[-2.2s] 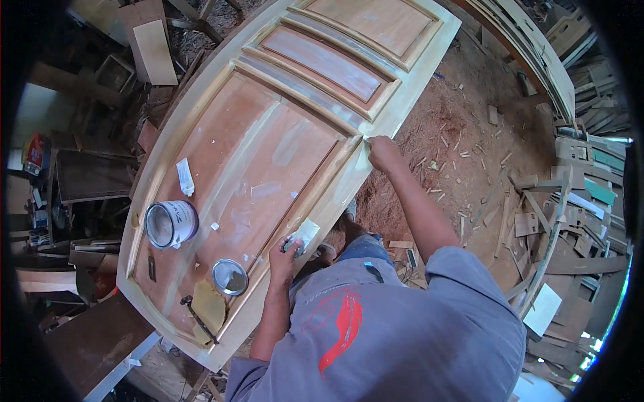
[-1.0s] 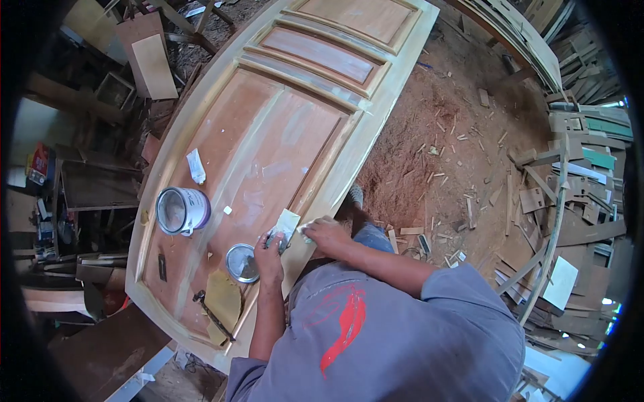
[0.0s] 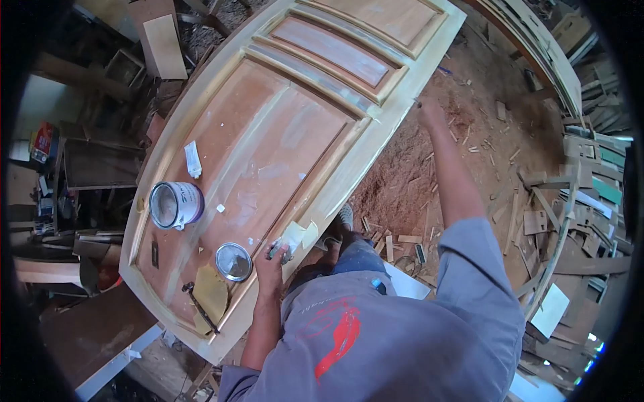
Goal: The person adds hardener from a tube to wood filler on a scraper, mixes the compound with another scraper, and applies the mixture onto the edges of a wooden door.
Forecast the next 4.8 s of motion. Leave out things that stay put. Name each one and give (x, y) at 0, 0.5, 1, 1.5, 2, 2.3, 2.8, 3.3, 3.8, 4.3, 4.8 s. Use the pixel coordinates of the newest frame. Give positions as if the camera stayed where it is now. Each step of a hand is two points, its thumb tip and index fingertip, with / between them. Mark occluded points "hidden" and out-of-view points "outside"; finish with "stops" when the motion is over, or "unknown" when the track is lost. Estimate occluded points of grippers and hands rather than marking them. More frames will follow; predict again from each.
putty scraper with filler: (290, 239) (294, 231) (268, 264) (253, 282) (258, 281) (264, 277) (254, 280) (237, 288) (232, 293) (240, 295) (251, 296)
putty scraper with filler: (418, 103) (381, 141) (325, 212) (283, 263) (324, 216) (307, 241) (336, 195) (299, 225) (257, 295) (329, 256) (321, 262)
left hand: (285, 247)/(282, 241) (289, 238)/(287, 233) (263, 271)/(263, 263) (248, 289)/(248, 282) (253, 287)/(253, 281) (259, 283)/(259, 277) (251, 287)/(251, 280) (232, 295)/(233, 288) (227, 301)/(227, 293) (235, 303)/(234, 294) (245, 302)/(245, 294)
right hand: (418, 107)/(415, 104) (383, 143)/(384, 145) (329, 222)/(327, 218) (289, 277)/(288, 271) (333, 230)/(319, 220) (319, 253)/(302, 243) (342, 201)/(339, 192) (303, 236)/(305, 233) (264, 301)/(261, 294) (330, 261)/(333, 251) (324, 266)/(323, 256)

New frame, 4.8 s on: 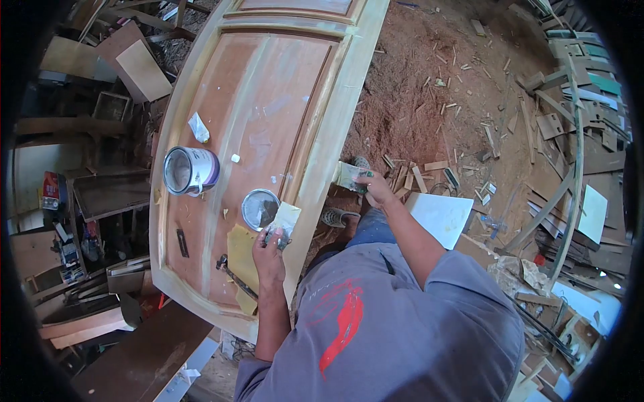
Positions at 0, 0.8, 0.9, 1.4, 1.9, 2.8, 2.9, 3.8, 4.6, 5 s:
putty scraper with filler: (284, 221) (279, 219) (280, 216) (282, 204) (274, 235) (251, 269) (255, 268) (260, 266) (257, 287) (249, 288)
putty scraper with filler: (351, 177) (343, 198) (355, 161) (356, 53) (324, 151) (294, 248) (307, 222) (342, 227) (299, 236) (299, 258)
left hand: (278, 230)/(277, 223) (273, 229)/(273, 222) (274, 227)/(274, 220) (278, 213)/(276, 207) (270, 243)/(270, 237) (246, 277)/(247, 269) (250, 276)/(251, 269) (254, 274)/(254, 267) (251, 294)/(250, 286) (244, 296)/(244, 288)
right hand: (355, 179)/(351, 170) (356, 212)/(344, 197) (365, 169)/(357, 160) (358, 53)/(363, 57) (326, 155)/(332, 157) (308, 259)/(295, 247) (324, 230)/(303, 222) (345, 230)/(341, 226) (312, 247)/(296, 235) (314, 265)/(297, 256)

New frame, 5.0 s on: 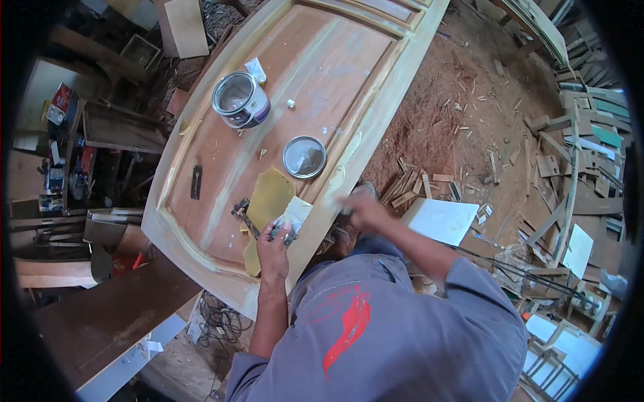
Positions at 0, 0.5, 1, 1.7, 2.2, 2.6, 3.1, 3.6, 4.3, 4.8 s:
putty scraper with filler: (294, 216) (296, 214) (292, 205) (299, 179) (375, 91) (385, 71) (382, 66) (382, 69) (376, 74) (363, 88)
putty scraper with filler: (341, 204) (375, 105) (340, 169) (387, 133) (428, 43) (421, 31) (433, 43) (420, 56) (421, 28) (405, 53)
left hand: (286, 224)/(286, 217) (291, 223)/(289, 215) (283, 213)/(283, 206) (293, 186)/(291, 182) (373, 92)/(368, 94) (383, 71)/(378, 75) (382, 67)/(375, 70) (380, 70)/(375, 73) (375, 74)/(370, 79) (359, 90)/(354, 91)
right hand: (355, 214)/(339, 202) (379, 112)/(380, 111) (346, 182)/(344, 176) (395, 143)/(385, 130) (437, 51)/(427, 42) (430, 34)/(422, 33) (442, 42)/(433, 42) (431, 67)/(419, 54) (425, 27)/(423, 30) (410, 56)/(410, 59)

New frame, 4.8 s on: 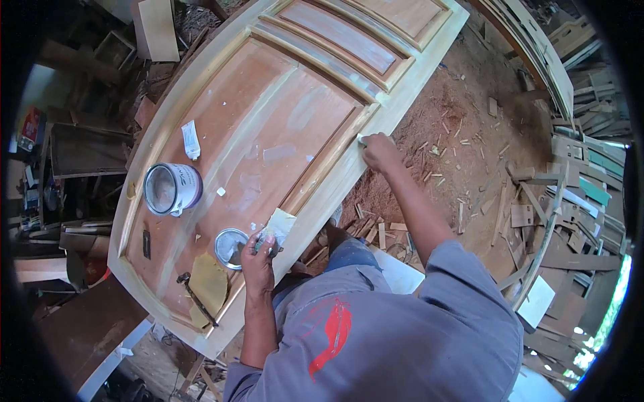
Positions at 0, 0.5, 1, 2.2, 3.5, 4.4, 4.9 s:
putty scraper with filler: (277, 228) (264, 248) (272, 239) (219, 321) (182, 336) (188, 356) (174, 363)
putty scraper with filler: (362, 140) (293, 235) (393, 128) (254, 301) (226, 337) (233, 313) (213, 342)
left hand: (269, 237)/(267, 228) (255, 258)/(254, 251) (266, 249)/(264, 241) (215, 327)/(214, 319) (179, 342)/(179, 336) (184, 359)/(185, 354) (171, 366)/(170, 361)
right hand: (366, 146)/(367, 147) (301, 246)/(302, 243) (391, 127)/(391, 126) (259, 309)/(259, 304) (239, 343)/(226, 337) (237, 321)/(240, 318) (216, 349)/(218, 346)

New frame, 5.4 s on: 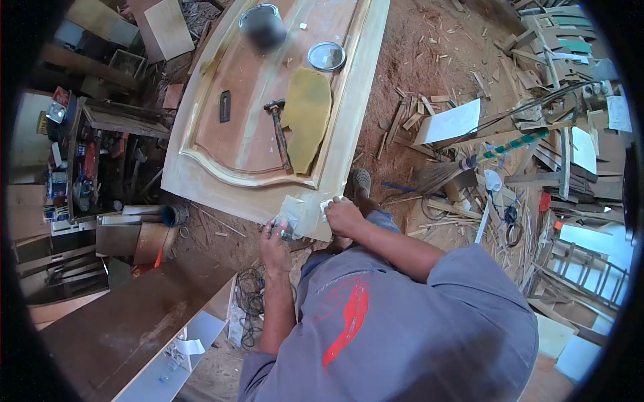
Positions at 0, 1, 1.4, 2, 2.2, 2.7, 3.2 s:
putty scraper with filler: (290, 214) (294, 210) (296, 203) (310, 166) (311, 166) (287, 194) (274, 214)
putty scraper with filler: (328, 208) (335, 193) (361, 111) (375, 117) (372, 63) (350, 130) (329, 193)
left hand: (282, 222)/(281, 216) (286, 220)/(285, 213) (288, 213)/(287, 207) (304, 173)/(303, 170) (304, 173)/(303, 170) (278, 204)/(277, 198) (267, 224)/(266, 217)
right hand: (333, 221)/(335, 218) (342, 207)/(343, 203) (364, 120)/(358, 106) (384, 128)/(377, 114) (377, 69)/(374, 65) (355, 138)/(355, 137) (339, 201)/(338, 200)

